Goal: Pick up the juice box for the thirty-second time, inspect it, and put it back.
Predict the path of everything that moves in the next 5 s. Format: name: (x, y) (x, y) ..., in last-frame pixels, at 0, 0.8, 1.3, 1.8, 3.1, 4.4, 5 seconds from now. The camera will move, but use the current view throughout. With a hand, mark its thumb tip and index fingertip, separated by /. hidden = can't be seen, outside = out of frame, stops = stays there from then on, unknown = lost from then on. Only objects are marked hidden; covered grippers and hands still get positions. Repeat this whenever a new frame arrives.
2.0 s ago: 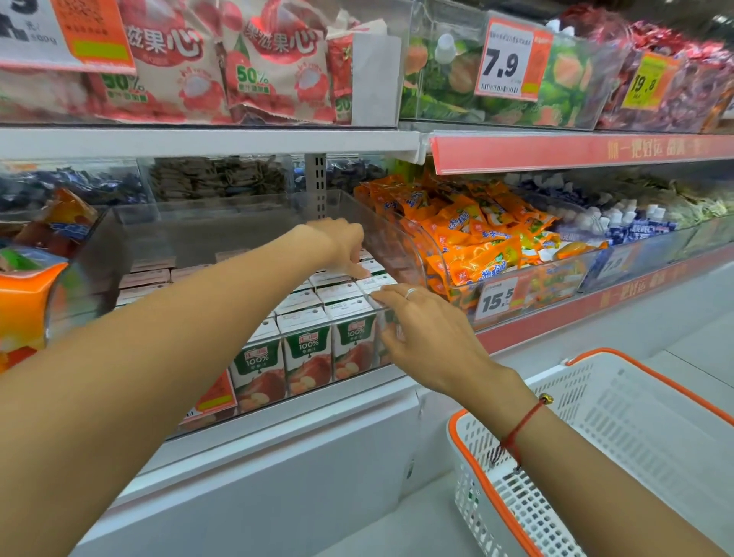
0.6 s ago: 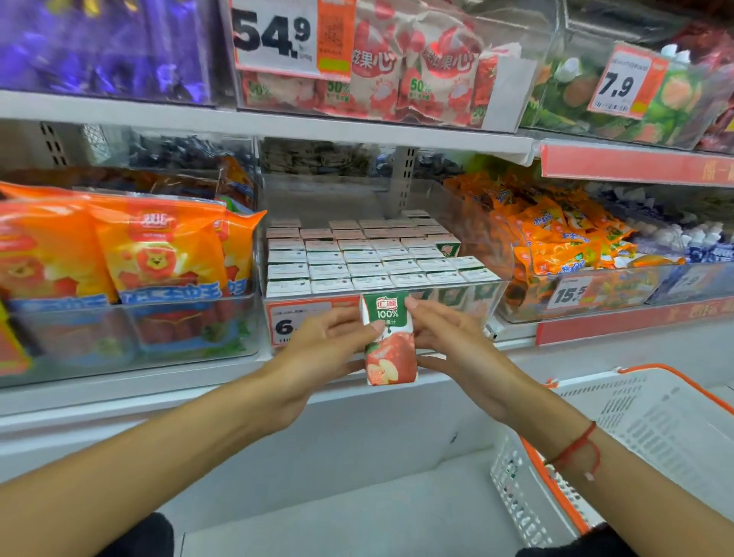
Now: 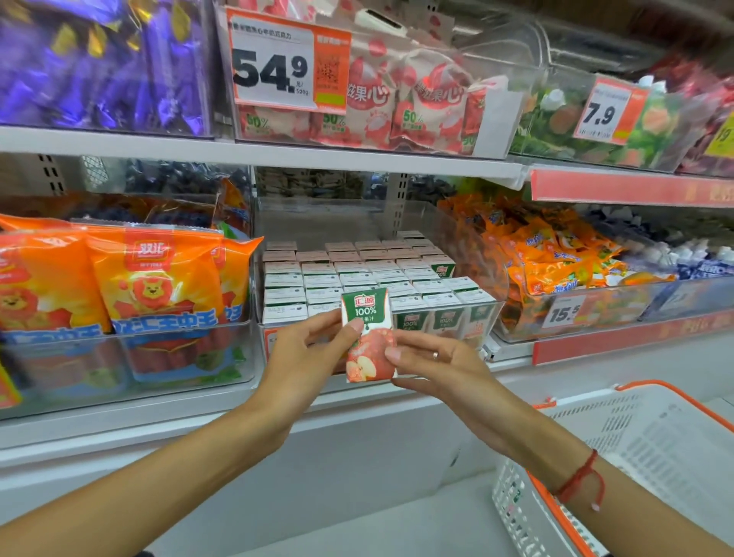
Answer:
green and white apple juice box: (369, 335) (383, 344) (372, 335) (386, 333) (376, 309) (387, 308) (391, 321)
left hand: (361, 323)/(367, 308) (379, 319)/(391, 316) (371, 321)/(374, 315) (374, 315)/(381, 312) (372, 295)/(363, 258) (371, 303)/(374, 286) (397, 339)/(383, 293)
right hand: (383, 353)/(378, 333) (394, 338)/(375, 344) (383, 348)/(385, 343) (384, 346)/(395, 321) (393, 340)/(384, 281) (386, 353)/(413, 302) (414, 339)/(420, 297)

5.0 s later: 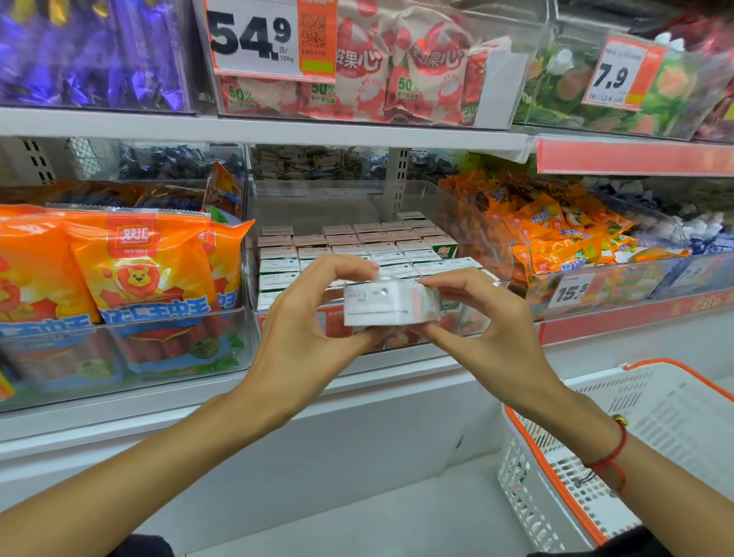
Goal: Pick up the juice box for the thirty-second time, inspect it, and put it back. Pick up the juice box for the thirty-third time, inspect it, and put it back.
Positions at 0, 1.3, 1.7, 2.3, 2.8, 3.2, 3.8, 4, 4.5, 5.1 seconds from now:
green and white apple juice box: (391, 304) (461, 231) (463, 235) (454, 250) stops
green and white apple juice box: (440, 245) (440, 245) (440, 245) (440, 245) (440, 245) (444, 241) (438, 252) (416, 312) (391, 340) (379, 309)
left hand: (398, 324)/(382, 275) (472, 217)/(465, 206) (474, 231)/(470, 204) (443, 240)/(443, 240) (445, 242)/(429, 240) (442, 242)/(423, 237) (417, 209)/(425, 216) (394, 264)/(405, 270) (385, 318)/(389, 310) (365, 292)/(363, 271)
right hand: (416, 323)/(422, 279) (458, 289)/(462, 269) (462, 290)/(461, 275) (457, 291)/(459, 267) (456, 292)/(459, 266) (458, 297)/(460, 270) (468, 254)/(462, 242) (427, 275)/(407, 296) (403, 301)/(381, 319) (373, 346)/(395, 307)

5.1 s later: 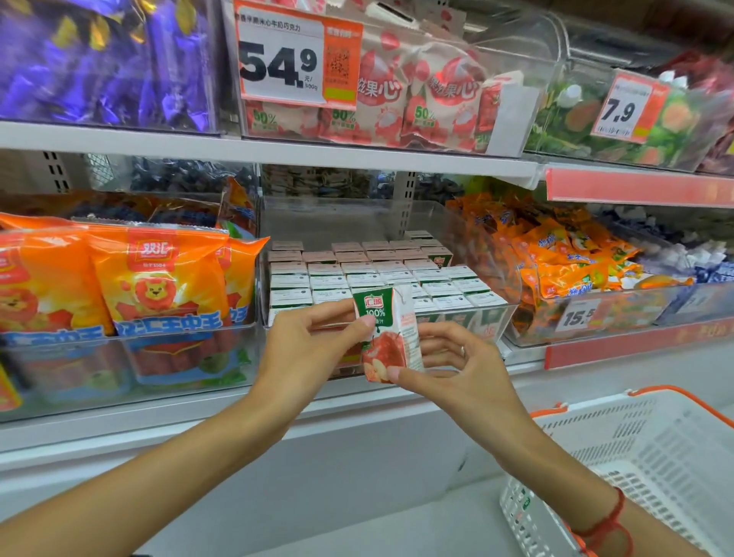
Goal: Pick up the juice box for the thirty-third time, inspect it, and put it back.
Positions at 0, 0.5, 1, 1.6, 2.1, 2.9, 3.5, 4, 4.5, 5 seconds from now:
green and white apple juice box: (388, 334) (396, 357) (393, 326) (402, 347) (394, 333) (412, 346) (392, 314) (412, 341) (396, 354) (407, 336)
left hand: (374, 316)/(373, 296) (399, 346)/(401, 316) (385, 314)/(390, 301) (392, 337)/(391, 320) (377, 324)/(386, 314) (405, 366)/(408, 310) (387, 304)/(374, 266) (392, 315)/(400, 358) (387, 335)/(397, 337) (402, 344)/(391, 302)
right hand: (381, 371)/(403, 332) (414, 326)/(404, 347) (400, 362)/(392, 341) (422, 323)/(407, 337) (405, 352)/(410, 327) (436, 334)/(416, 334) (406, 368)/(401, 306) (433, 321)/(410, 334) (414, 349)/(394, 340) (401, 370)/(417, 314)

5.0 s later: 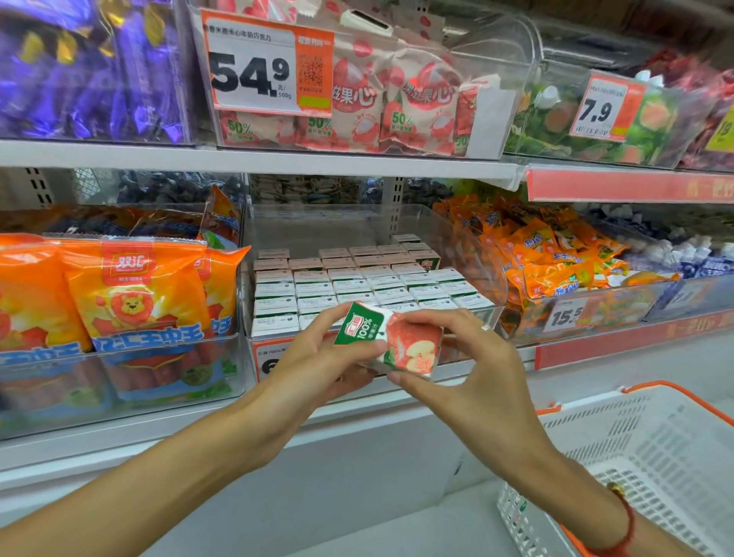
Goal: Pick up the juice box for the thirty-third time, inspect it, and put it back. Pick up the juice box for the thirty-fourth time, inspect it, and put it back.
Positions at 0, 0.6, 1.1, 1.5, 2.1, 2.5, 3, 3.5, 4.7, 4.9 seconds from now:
green and white apple juice box: (389, 340) (390, 320) (414, 238) (439, 240) (435, 264) stops
green and white apple juice box: (425, 258) (425, 258) (425, 258) (425, 258) (425, 258) (425, 258) (430, 254) (430, 234) (360, 353) (371, 344)
left hand: (386, 347)/(375, 305) (382, 348)/(370, 280) (411, 250)/(402, 214) (437, 247)/(441, 214) (439, 263)/(433, 260) (416, 257)/(414, 252) (422, 259)/(410, 249) (407, 204)/(401, 206) (357, 332)/(353, 328) (367, 335)/(361, 321)
right hand: (385, 374)/(399, 318) (415, 333)/(416, 299) (440, 314)/(434, 296) (439, 306)/(434, 290) (440, 306)/(434, 291) (441, 313)/(431, 295) (448, 311)/(431, 294) (455, 297)/(446, 284) (345, 396)/(368, 335) (365, 371)/(378, 335)

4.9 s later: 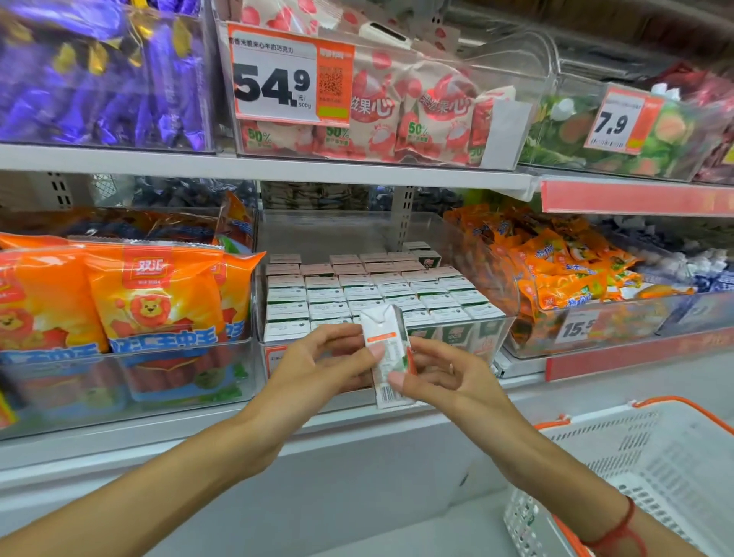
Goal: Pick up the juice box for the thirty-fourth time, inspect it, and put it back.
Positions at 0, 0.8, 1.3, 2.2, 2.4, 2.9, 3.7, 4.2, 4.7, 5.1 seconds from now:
green and white apple juice box: (388, 355) (390, 356) (381, 356) (388, 348) (395, 344) (398, 337) (402, 357) (392, 343) (389, 351) (398, 332)
left hand: (380, 344)/(373, 330) (394, 379)/(380, 329) (385, 351)/(391, 343) (387, 346)/(391, 325) (391, 378)/(392, 314) (397, 377)/(389, 311) (388, 376)/(403, 332) (381, 318)/(367, 299) (378, 312)/(378, 338) (365, 305)/(377, 301)
right hand: (379, 381)/(391, 345) (411, 372)/(399, 334) (407, 370)/(408, 334) (404, 376)/(395, 345) (418, 361)/(395, 340) (412, 361)/(403, 328) (422, 378)/(426, 332) (417, 361)/(407, 320) (425, 337)/(393, 362) (398, 369)/(421, 305)

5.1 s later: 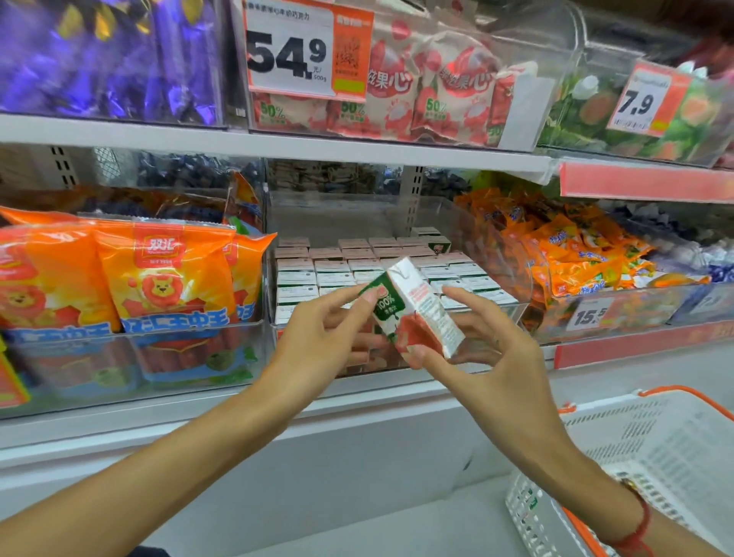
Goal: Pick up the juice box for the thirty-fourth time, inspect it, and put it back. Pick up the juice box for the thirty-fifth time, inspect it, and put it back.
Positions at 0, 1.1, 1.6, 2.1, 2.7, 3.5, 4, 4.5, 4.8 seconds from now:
green and white apple juice box: (413, 312) (423, 297) (412, 230) (444, 220) (456, 238) stops
green and white orange juice box: (437, 242) (437, 242) (437, 242) (437, 242) (437, 242) (437, 242) (441, 235) (447, 207) (441, 257)
left hand: (380, 285)/(391, 281) (410, 345)/(398, 260) (390, 243)/(375, 220) (433, 227)/(422, 205) (450, 247)/(444, 237) (431, 241)/(426, 236) (433, 241)/(423, 235) (422, 189)/(416, 185) (396, 238)/(401, 237)
right hand: (414, 349)/(437, 285) (435, 315)/(431, 289) (463, 285)/(457, 266) (473, 286)/(452, 271) (466, 288)/(455, 273) (470, 293)/(454, 284) (471, 296)/(452, 286) (469, 295)/(454, 286) (474, 269)/(447, 271)

